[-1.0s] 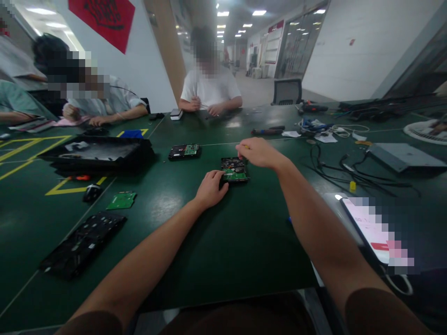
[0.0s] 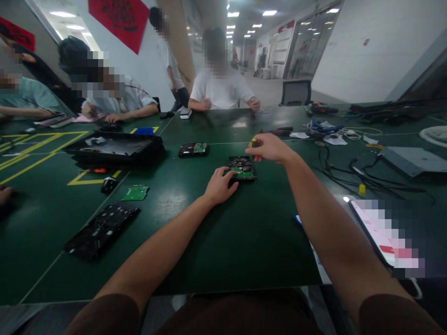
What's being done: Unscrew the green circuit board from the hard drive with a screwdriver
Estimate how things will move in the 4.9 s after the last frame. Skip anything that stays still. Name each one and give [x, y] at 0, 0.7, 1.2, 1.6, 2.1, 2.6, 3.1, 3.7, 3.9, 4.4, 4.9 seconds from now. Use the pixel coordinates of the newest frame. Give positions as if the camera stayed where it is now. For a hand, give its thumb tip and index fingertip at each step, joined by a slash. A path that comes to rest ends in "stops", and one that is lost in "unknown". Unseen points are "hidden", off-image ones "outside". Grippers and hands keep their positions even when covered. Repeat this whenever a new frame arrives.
black hard drive with green circuit board: [242, 168] [242, 168] [242, 168] [243, 168] [235, 168] [230, 167] [235, 174] [241, 179] [241, 179] [241, 179] [240, 182]
yellow and black screwdriver: [251, 146] [255, 149] [270, 163] [265, 173] [262, 173] [257, 172] [264, 172] hidden hidden hidden hidden
right hand: [243, 152]/[249, 151] [248, 150]/[252, 148] [259, 158]/[263, 163] [259, 176]/[257, 175] [254, 175]/[255, 174] [254, 173]/[254, 172] [261, 170]/[263, 171] [265, 169]/[266, 170] stops

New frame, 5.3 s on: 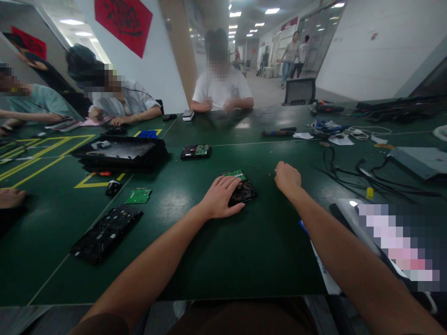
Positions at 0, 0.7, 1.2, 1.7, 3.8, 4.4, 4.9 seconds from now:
yellow and black screwdriver: hidden hidden [276, 166] [263, 169] [269, 170] [264, 151] [263, 153]
left hand: [244, 206]/[245, 179] [243, 196]/[229, 170] [232, 191]/[236, 177] [252, 198]/[244, 175] unknown
right hand: [276, 171]/[277, 170] [274, 165]/[275, 165] [265, 161]/[266, 162] [255, 173]/[255, 174] [261, 166]/[258, 160] [258, 153]/[262, 146] [256, 156]/[258, 148]

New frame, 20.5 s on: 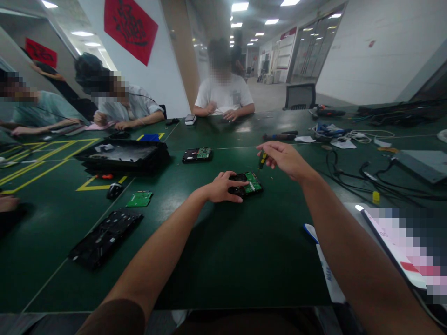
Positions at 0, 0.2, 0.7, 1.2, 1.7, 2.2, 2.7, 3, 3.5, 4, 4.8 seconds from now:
right hand: [261, 146]/[257, 150] [262, 149]/[263, 153] [261, 146]/[257, 149] [261, 147]/[265, 148] [261, 150]/[266, 146] [262, 153]/[264, 147] [260, 151]/[260, 148] [260, 150]/[265, 147] stops

